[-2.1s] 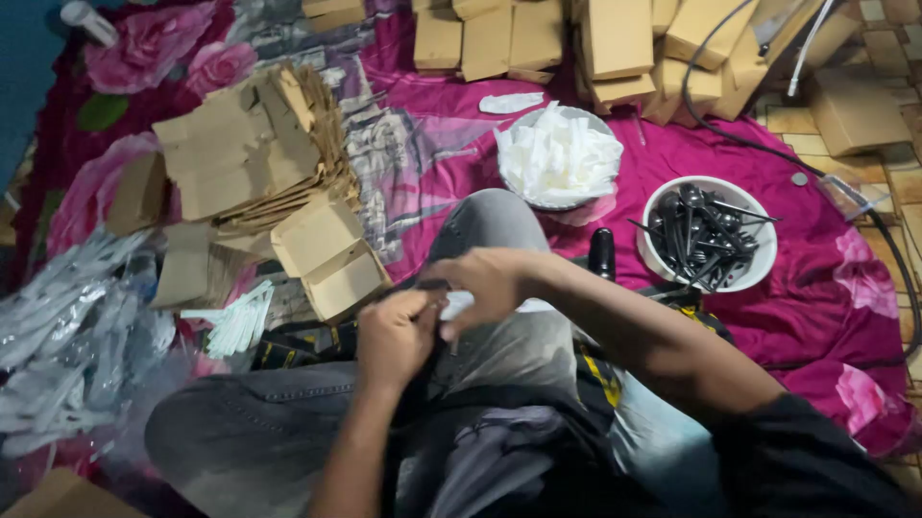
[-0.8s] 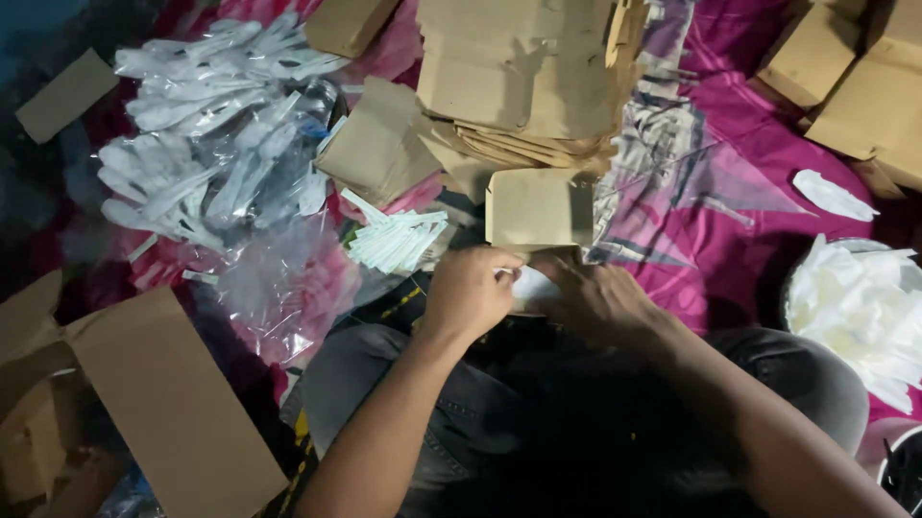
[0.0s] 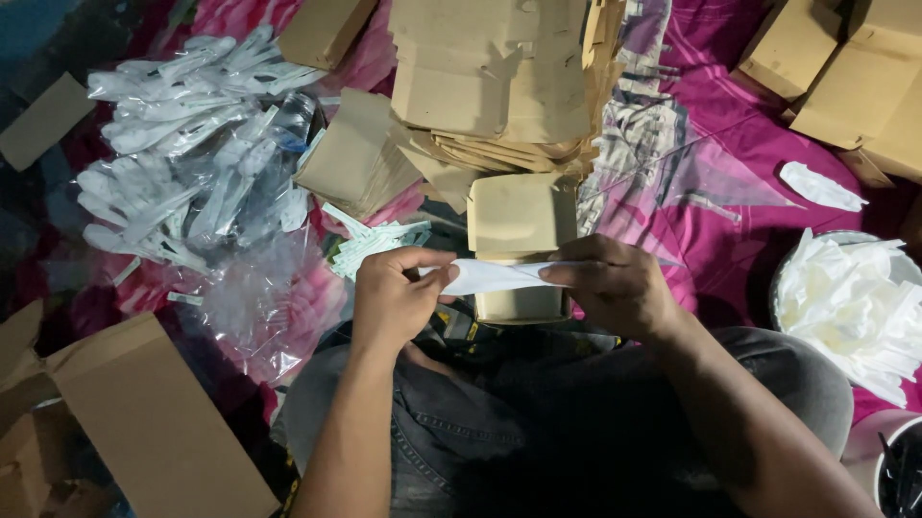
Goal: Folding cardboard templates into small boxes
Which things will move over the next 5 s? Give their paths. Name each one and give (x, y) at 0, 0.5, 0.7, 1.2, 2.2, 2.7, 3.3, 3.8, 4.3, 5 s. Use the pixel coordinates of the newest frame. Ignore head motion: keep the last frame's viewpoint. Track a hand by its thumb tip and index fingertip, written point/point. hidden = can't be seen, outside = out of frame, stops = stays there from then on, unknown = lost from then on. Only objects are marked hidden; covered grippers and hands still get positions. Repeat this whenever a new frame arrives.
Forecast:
white napkin-wrapped utensil: (493, 276) (501, 264) (501, 262) (501, 265) (492, 272) (502, 282) (526, 308) (509, 282) (508, 262) (509, 284)
left hand: (453, 270)/(456, 257) (451, 264)/(447, 249) (449, 263)/(443, 246) (453, 264)/(451, 248) (453, 264)/(456, 251) (448, 268)/(462, 257) (484, 284)/(499, 277) (461, 271)/(479, 264) (447, 257)/(459, 248) (460, 269)/(472, 266)
right hand: (564, 275)/(550, 279) (569, 282)/(560, 264) (570, 276)/(560, 256) (573, 253)/(569, 238) (559, 263)/(561, 256) (605, 223)/(585, 220) (559, 354)/(518, 337) (538, 320)/(526, 297) (559, 271)/(546, 240) (546, 293)/(538, 263)

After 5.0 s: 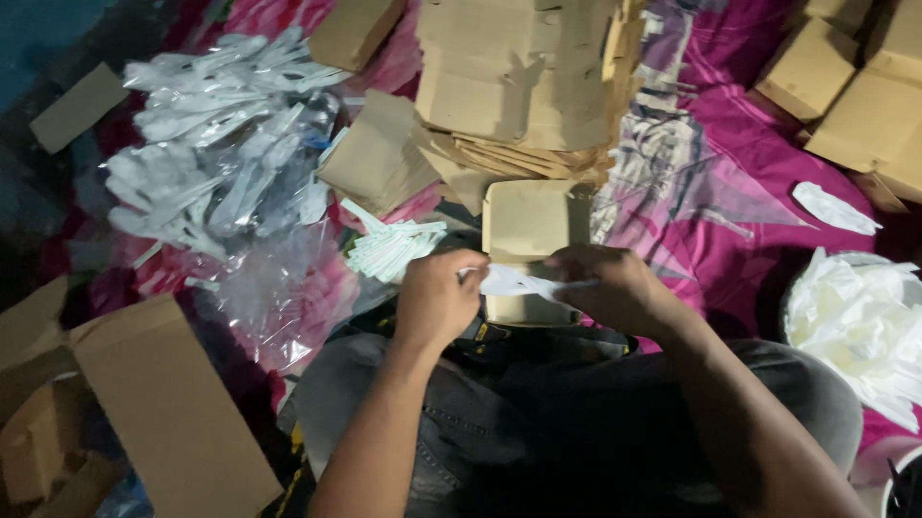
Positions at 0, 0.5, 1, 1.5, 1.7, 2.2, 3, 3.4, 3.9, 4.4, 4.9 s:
white napkin-wrapped utensil: (526, 285) (523, 295) (525, 293) (513, 284) (500, 276) (511, 256) (526, 242) (596, 200) (581, 219) (571, 228) (548, 248)
clear plastic sleeve: hidden hidden hidden hidden hidden (289, 269) (280, 190) (414, 177) (481, 221) (485, 220) (494, 238)
left hand: (479, 267)/(490, 265) (499, 281)/(506, 278) (491, 276)/(501, 271) (482, 266)/(496, 257) (476, 275)/(477, 236) (288, 291)/(278, 262) (257, 160)/(266, 156) (398, 162)/(391, 128) (467, 210)/(471, 208) (486, 235)/(483, 208) (493, 254)/(496, 226)
right hand: (562, 296)/(555, 266) (550, 315)/(525, 296) (561, 325)/(557, 307) (548, 297)/(542, 285) (543, 286)/(539, 278) (551, 282)/(561, 287) (571, 269)/(571, 267) (628, 243)/(631, 251) (624, 251)/(626, 251) (616, 254)/(614, 247) (598, 272)/(597, 261)

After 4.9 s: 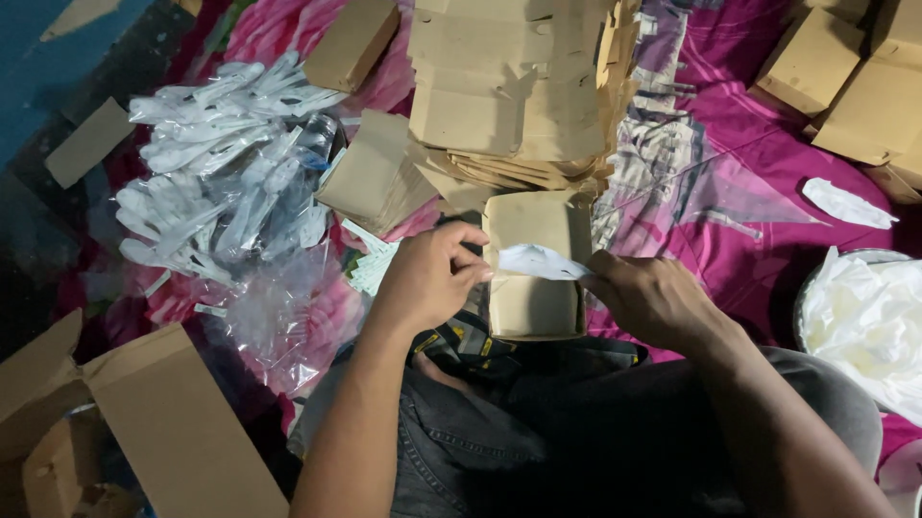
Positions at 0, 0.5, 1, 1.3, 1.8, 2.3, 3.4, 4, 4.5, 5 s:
white napkin-wrapped utensil: (545, 263) (533, 276) (532, 294) (530, 300) (533, 316) (555, 297) (539, 293) stops
clear plastic sleeve: (487, 259) (490, 269) (501, 289) (501, 297) (509, 321) (512, 311) (557, 272) (574, 267) (574, 272) (570, 266)
left hand: (486, 275)/(488, 246) (490, 284)/(493, 259) (497, 293)/(505, 279) (499, 303)/(508, 289) (518, 318)/(531, 307) (519, 306)/(529, 289) (550, 259)/(563, 232) (535, 246)/(550, 224) (531, 247)/(552, 226) (546, 268)/(544, 218)
right hand: (596, 286)/(595, 275) (590, 294)/(587, 287) (580, 300)/(585, 303) (584, 311)/(582, 308) (577, 319)/(591, 325) (599, 302)/(581, 267) (585, 264)/(586, 247) (567, 273)/(573, 257) (563, 277)/(567, 263) (576, 273)/(572, 262)

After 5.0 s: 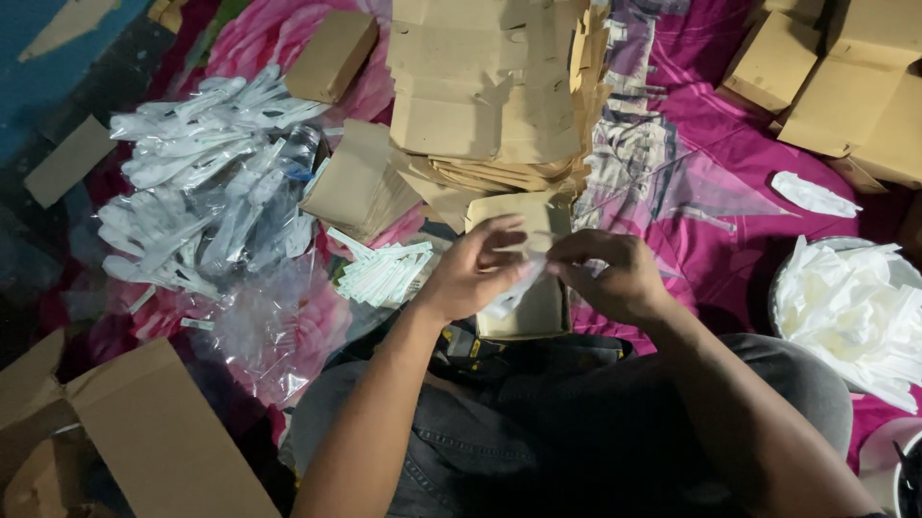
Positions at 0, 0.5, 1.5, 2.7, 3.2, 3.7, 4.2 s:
clear plastic sleeve: (547, 263) (572, 264) (521, 277) hidden hidden hidden hidden
left hand: (525, 265)/(521, 218) (532, 281)/(539, 267) (480, 271)/(473, 263) (480, 292)/(474, 268) (480, 300)/(481, 260) (473, 246)/(447, 230) (481, 230)/(463, 208)
right hand: (554, 270)/(550, 259) (588, 258)/(613, 176) (538, 285)/(537, 274) (517, 292)/(536, 297) (529, 292)/(538, 309) (564, 249)/(568, 228) (576, 220)/(569, 214)

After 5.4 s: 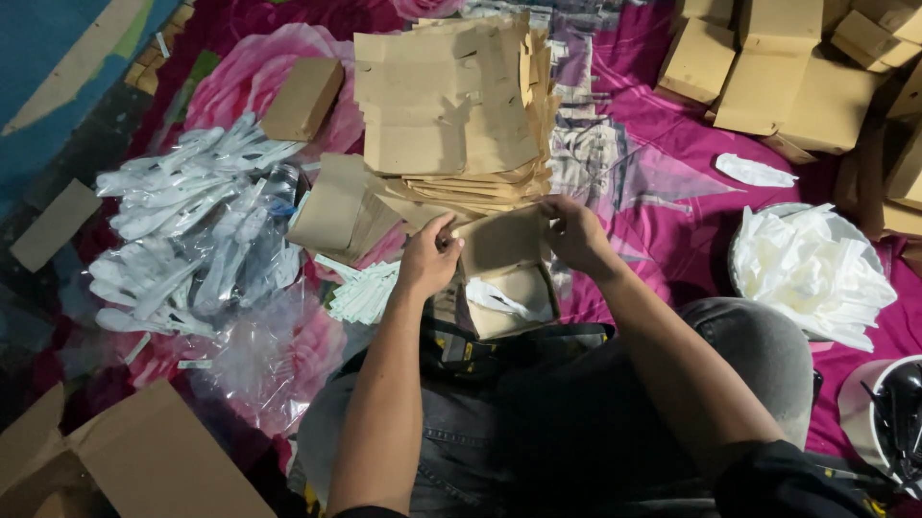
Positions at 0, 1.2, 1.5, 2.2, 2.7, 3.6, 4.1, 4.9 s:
small brown clamshell box: (506, 270) (515, 308) (512, 308) (504, 307) (504, 313) (508, 312) (511, 312) (540, 258)
left hand: (459, 240)/(451, 213) (495, 348)/(487, 321) (479, 330)/(465, 322) (470, 329)/(458, 327) (471, 357)/(476, 353) (473, 337)/(475, 344) (489, 343)/(485, 327) (530, 310)/(525, 296)
right hand: (544, 227)/(538, 205) (554, 307)/(562, 299) (548, 311)/(556, 305) (541, 307)/(547, 286) (543, 319)/(549, 290) (545, 315)/(544, 286) (537, 303)/(541, 282) (535, 297)/(530, 282)

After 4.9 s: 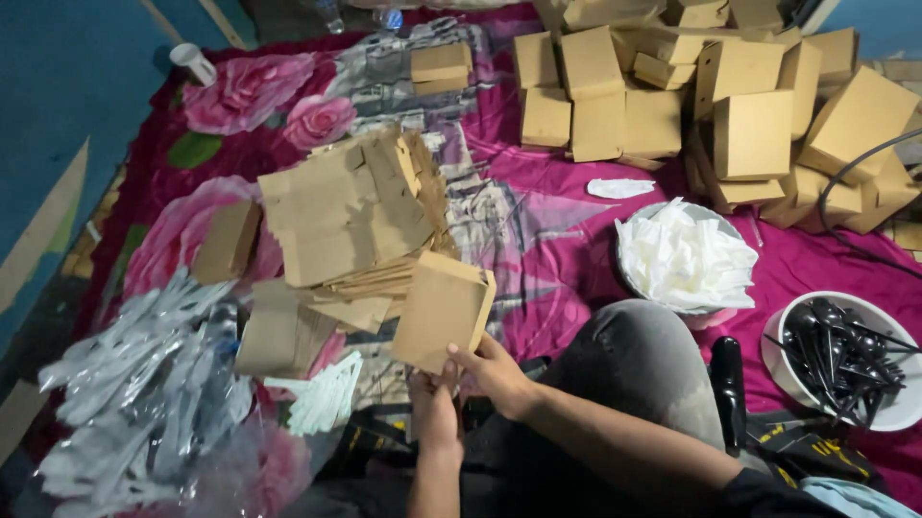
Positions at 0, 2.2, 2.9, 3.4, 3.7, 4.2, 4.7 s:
small brown clamshell box: (442, 314) (544, 107) stops
flat brown cardboard template: (346, 211) (346, 211) (346, 211) (346, 211) (346, 211) (328, 221) (413, 414)
left hand: (451, 360)/(446, 350) (405, 460)/(389, 436) (398, 426)/(383, 418) (402, 402)/(390, 377) (368, 283)/(345, 256) (351, 264)/(352, 267) (469, 501)/(472, 497)
right hand: (451, 348)/(447, 336) (572, 135)/(571, 137) (716, 440)/(691, 414) (589, 397)/(590, 338) (604, 381)/(597, 338) (606, 373)/(600, 334) (484, 423)/(484, 440)

